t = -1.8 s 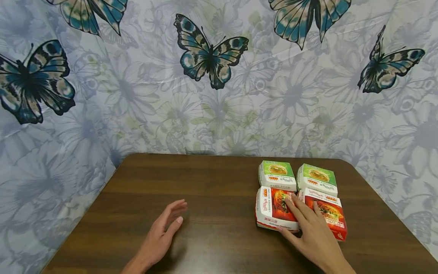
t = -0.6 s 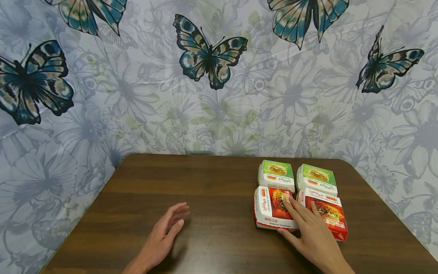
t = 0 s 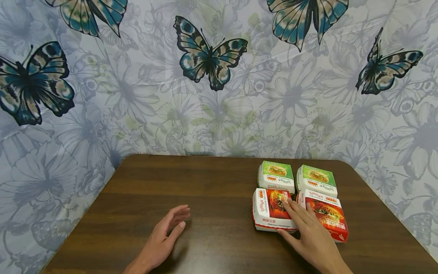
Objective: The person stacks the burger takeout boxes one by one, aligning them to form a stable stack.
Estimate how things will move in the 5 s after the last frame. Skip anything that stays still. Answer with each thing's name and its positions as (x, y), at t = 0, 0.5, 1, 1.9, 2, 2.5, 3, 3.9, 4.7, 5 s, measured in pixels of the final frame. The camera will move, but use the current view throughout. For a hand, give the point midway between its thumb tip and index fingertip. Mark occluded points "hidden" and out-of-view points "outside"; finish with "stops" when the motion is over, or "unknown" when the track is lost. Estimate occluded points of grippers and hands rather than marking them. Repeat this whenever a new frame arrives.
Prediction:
red burger box: (274, 209) (271, 210) (265, 213) (255, 223) (254, 223) (251, 228) (246, 232) (241, 238) (237, 239) (236, 239)
left hand: (185, 216) (186, 217) (188, 218) (194, 223) (194, 224) (200, 228) (204, 232) (210, 240) stops
right hand: (281, 220) (279, 220) (274, 224) (264, 234) (263, 235) (259, 239) (255, 242) (250, 249) stops

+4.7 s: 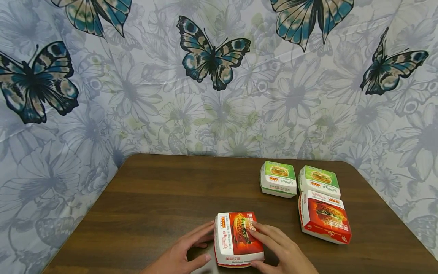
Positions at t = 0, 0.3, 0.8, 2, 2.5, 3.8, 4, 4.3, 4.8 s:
right hand: (249, 251) (249, 251) (249, 251) (249, 251) (249, 251) (262, 236) (266, 232) (273, 227) (286, 218)

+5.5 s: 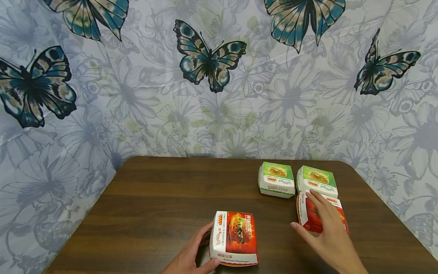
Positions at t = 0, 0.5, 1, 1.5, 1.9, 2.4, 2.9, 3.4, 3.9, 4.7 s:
red burger box: (322, 216) (322, 216) (322, 216) (322, 216) (322, 216) (321, 215) (319, 214) (316, 213) (314, 213) (304, 209)
right hand: (300, 210) (310, 210) (317, 209) (320, 209) (318, 210) (319, 212) (319, 213) (318, 213) (316, 214) (311, 214)

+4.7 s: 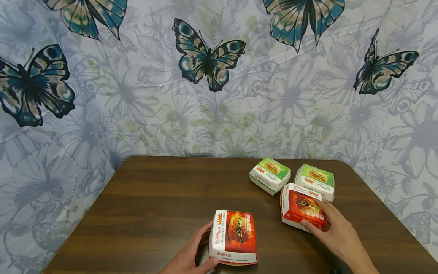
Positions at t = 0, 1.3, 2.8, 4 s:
red burger box: (303, 208) (301, 209) (288, 208) (270, 218)
right hand: (310, 213) (307, 212) (293, 213) (276, 223)

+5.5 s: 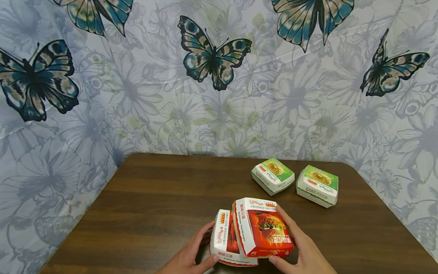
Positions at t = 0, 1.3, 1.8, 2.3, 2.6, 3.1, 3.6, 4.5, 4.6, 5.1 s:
red burger box: (227, 240) (222, 246) (227, 254) (233, 255) stops
red burger box: (263, 228) (253, 228) (246, 226) (241, 223) (237, 224) stops
left hand: (217, 238) (217, 240) (217, 239) (218, 240) (218, 242) (217, 240) (209, 232) stops
right hand: (272, 230) (269, 234) (267, 235) (263, 237) (261, 240) (262, 239) (267, 236) (303, 210) (307, 207) (326, 202)

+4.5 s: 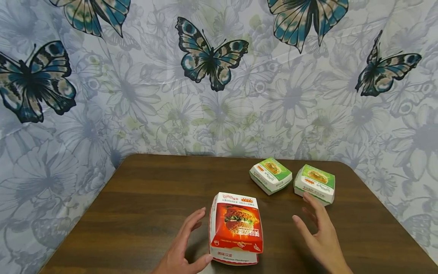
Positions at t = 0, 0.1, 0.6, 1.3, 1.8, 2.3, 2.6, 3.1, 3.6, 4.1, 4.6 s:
right hand: (301, 208) (305, 205) (324, 201) (333, 198) (329, 193) (325, 189) stops

